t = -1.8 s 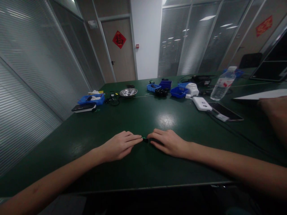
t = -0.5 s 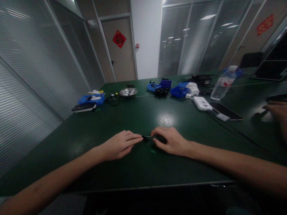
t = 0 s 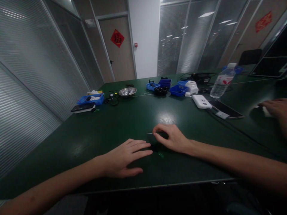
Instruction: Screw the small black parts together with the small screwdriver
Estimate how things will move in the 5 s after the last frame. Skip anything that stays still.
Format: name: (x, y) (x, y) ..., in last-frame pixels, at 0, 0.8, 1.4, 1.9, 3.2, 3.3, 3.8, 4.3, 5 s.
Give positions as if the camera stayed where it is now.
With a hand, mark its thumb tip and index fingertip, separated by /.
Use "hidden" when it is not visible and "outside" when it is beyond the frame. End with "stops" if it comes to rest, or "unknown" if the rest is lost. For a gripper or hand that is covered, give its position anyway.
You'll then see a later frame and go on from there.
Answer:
small black plastic part: (143, 137) (141, 135) (90, 118) (89, 118) (90, 119) stops
left hand: (140, 173)/(153, 154) (132, 145)/(142, 139) (90, 122)/(89, 122) (88, 118)/(87, 117) (89, 120)/(88, 119) (89, 119)/(88, 119) (89, 118)/(88, 118) (90, 118)/(88, 118) (92, 118)/(91, 117)

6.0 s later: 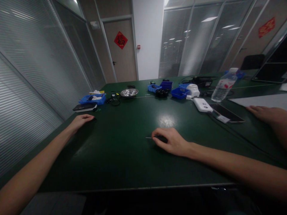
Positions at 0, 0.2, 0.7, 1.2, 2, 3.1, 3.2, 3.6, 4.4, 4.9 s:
small black plastic part: (94, 119) (94, 119) (94, 119) (95, 120) (145, 136) stops
left hand: (95, 118)/(93, 118) (95, 117)/(94, 117) (96, 118)/(94, 119) (98, 118)/(97, 119) (144, 136)/(145, 138) (140, 138)/(143, 136) stops

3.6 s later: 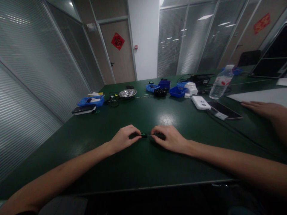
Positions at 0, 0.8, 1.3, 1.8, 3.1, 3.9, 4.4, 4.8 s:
right hand: (155, 137)/(152, 135) (154, 140)/(150, 136) (155, 139)/(150, 133) (156, 137)/(151, 133) (156, 137)/(152, 129) (156, 138)/(156, 134) (155, 139)/(155, 135) (153, 140)/(154, 137)

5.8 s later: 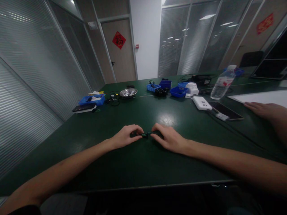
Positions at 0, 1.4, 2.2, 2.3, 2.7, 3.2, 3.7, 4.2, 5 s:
small dark-handled screwdriver: (154, 133) (157, 134) (160, 135) (160, 135) (161, 134) (158, 135) (157, 133) (157, 133) (158, 129)
left hand: (142, 138)/(143, 134) (141, 138)/(143, 136) (141, 138)/(144, 136) (141, 138)/(144, 136) (141, 138)/(144, 136) (141, 138)/(143, 136) (141, 139)/(144, 136) (141, 138)/(145, 134) (140, 138)/(146, 128)
right hand: (153, 136)/(153, 134) (156, 137)/(155, 133) (158, 137)/(158, 133) (159, 137)/(158, 134) (159, 135)/(159, 133) (157, 137)/(157, 133) (156, 136)/(155, 133) (156, 135)/(155, 132) (157, 131)/(156, 128)

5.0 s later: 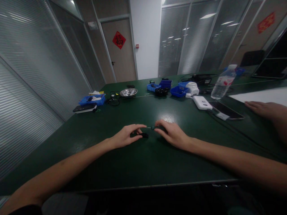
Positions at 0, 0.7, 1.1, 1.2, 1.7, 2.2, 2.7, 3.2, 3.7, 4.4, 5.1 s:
small black plastic part: (144, 136) (144, 136) (145, 136) (145, 136) (145, 136) (145, 134) (128, 128) (83, 121) stops
left hand: (141, 138)/(146, 127) (141, 137)/(147, 125) (141, 137)/(146, 129) (141, 137)/(146, 131) (141, 137)/(146, 128) (141, 137)/(147, 134) (124, 131)/(128, 127) (80, 122)/(81, 119) (81, 124)/(84, 118) (81, 123)/(84, 119) (79, 122)/(82, 120)

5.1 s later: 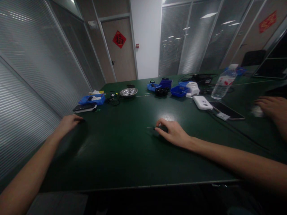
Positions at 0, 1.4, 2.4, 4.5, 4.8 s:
small dark-handled screwdriver: (160, 128) (157, 129) (155, 131) hidden (150, 129)
small black plastic part: (83, 121) (82, 120) (84, 121) (89, 120) (112, 124)
left hand: (79, 121)/(82, 119) (81, 121)/(84, 118) (86, 120)/(85, 119) (89, 123)/(90, 117) (111, 127)/(114, 121)

